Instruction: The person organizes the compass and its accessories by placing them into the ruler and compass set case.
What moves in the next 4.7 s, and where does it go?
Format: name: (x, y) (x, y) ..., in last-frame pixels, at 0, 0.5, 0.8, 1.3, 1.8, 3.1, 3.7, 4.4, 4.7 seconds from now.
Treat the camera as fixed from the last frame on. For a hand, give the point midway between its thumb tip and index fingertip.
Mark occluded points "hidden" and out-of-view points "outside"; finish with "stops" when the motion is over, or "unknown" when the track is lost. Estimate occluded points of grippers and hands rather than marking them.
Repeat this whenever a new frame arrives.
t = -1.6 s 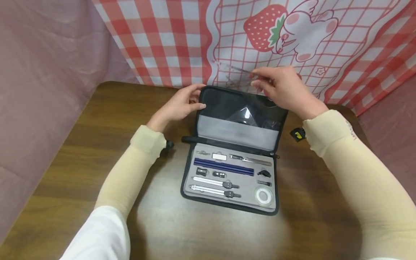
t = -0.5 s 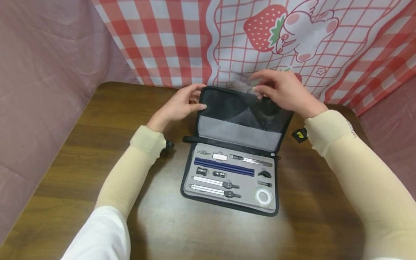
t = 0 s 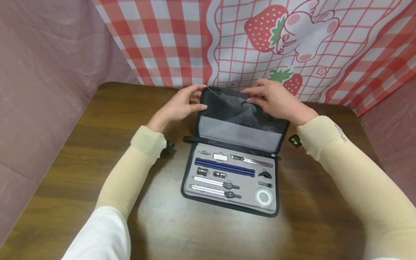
clear plastic triangle ruler: (243, 106) (237, 116) (238, 117) (232, 118) (231, 118) (270, 104) (262, 103) (286, 83) (256, 102)
right hand: (249, 97) (244, 110) (246, 110) (240, 115) (240, 115) (268, 86) (266, 90) (301, 75) (280, 91)

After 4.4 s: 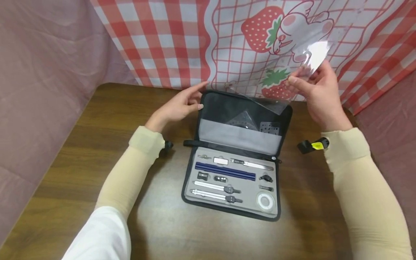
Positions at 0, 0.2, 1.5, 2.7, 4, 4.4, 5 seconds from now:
black zippered compass set case: (235, 155) (235, 155) (236, 154) (235, 154) (234, 151) (231, 142) (232, 141)
clear plastic triangle ruler: (283, 83) (254, 102) (230, 111) (225, 115) (223, 113) (224, 109) (223, 108)
right hand: (297, 75) (277, 90) (265, 120) (263, 125) (273, 128) (287, 115) (275, 124)

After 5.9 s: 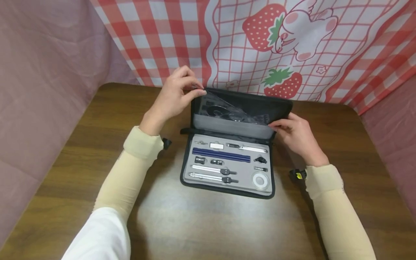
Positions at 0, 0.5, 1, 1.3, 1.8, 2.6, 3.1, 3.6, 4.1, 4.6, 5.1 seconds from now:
black zippered compass set case: (232, 142) (233, 142) (233, 142) (231, 144) (231, 147) (230, 148) (230, 147) (230, 150) (234, 146) stops
clear plastic triangle ruler: (222, 110) (221, 114) (221, 112) (221, 113) (222, 117) (216, 116) (222, 117) (222, 121) (221, 116) stops
left hand: (208, 93) (207, 97) (207, 96) (206, 93) (217, 105) (244, 137) (215, 108) (225, 120) (204, 102) (209, 94) (205, 101)

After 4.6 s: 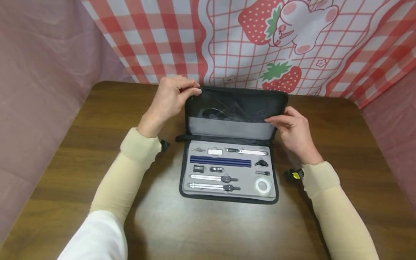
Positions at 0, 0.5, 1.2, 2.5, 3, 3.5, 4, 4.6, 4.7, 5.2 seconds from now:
black zippered compass set case: (231, 145) (232, 146) (231, 147) (230, 147) (231, 151) (231, 155) (231, 169) stops
clear plastic triangle ruler: (216, 113) (216, 114) (218, 117) (215, 122) (215, 122) (215, 122) hidden hidden hidden hidden
left hand: (205, 91) (200, 99) (206, 105) (200, 99) (192, 132) (185, 141) (183, 142) (201, 158) (206, 168) (209, 178)
right hand: (274, 121) (274, 121) (274, 127) (282, 115) (280, 123) (281, 130) (278, 157) (273, 175) (271, 177) (267, 181)

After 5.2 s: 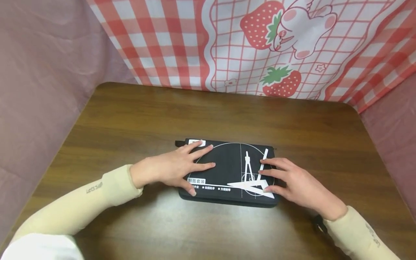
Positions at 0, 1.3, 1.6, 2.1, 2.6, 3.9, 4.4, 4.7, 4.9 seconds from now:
black zippered compass set case: (229, 172) (233, 164) (233, 163) (233, 164) (233, 164) (234, 161) (238, 150) (236, 146) (235, 145)
left hand: (210, 178) (213, 173) (214, 173) (215, 172) (215, 171) (218, 168) (222, 156) (221, 153) (220, 152)
right hand: (266, 182) (278, 143) (280, 145) (283, 148) (284, 153) (286, 167) (287, 158) (283, 152) (281, 151)

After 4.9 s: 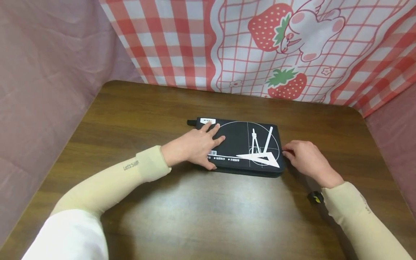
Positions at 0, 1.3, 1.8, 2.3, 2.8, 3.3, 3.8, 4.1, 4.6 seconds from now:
right hand: (285, 153) (286, 175) (285, 179) (279, 183) (282, 184) (273, 184) (263, 182) (256, 181) (244, 179)

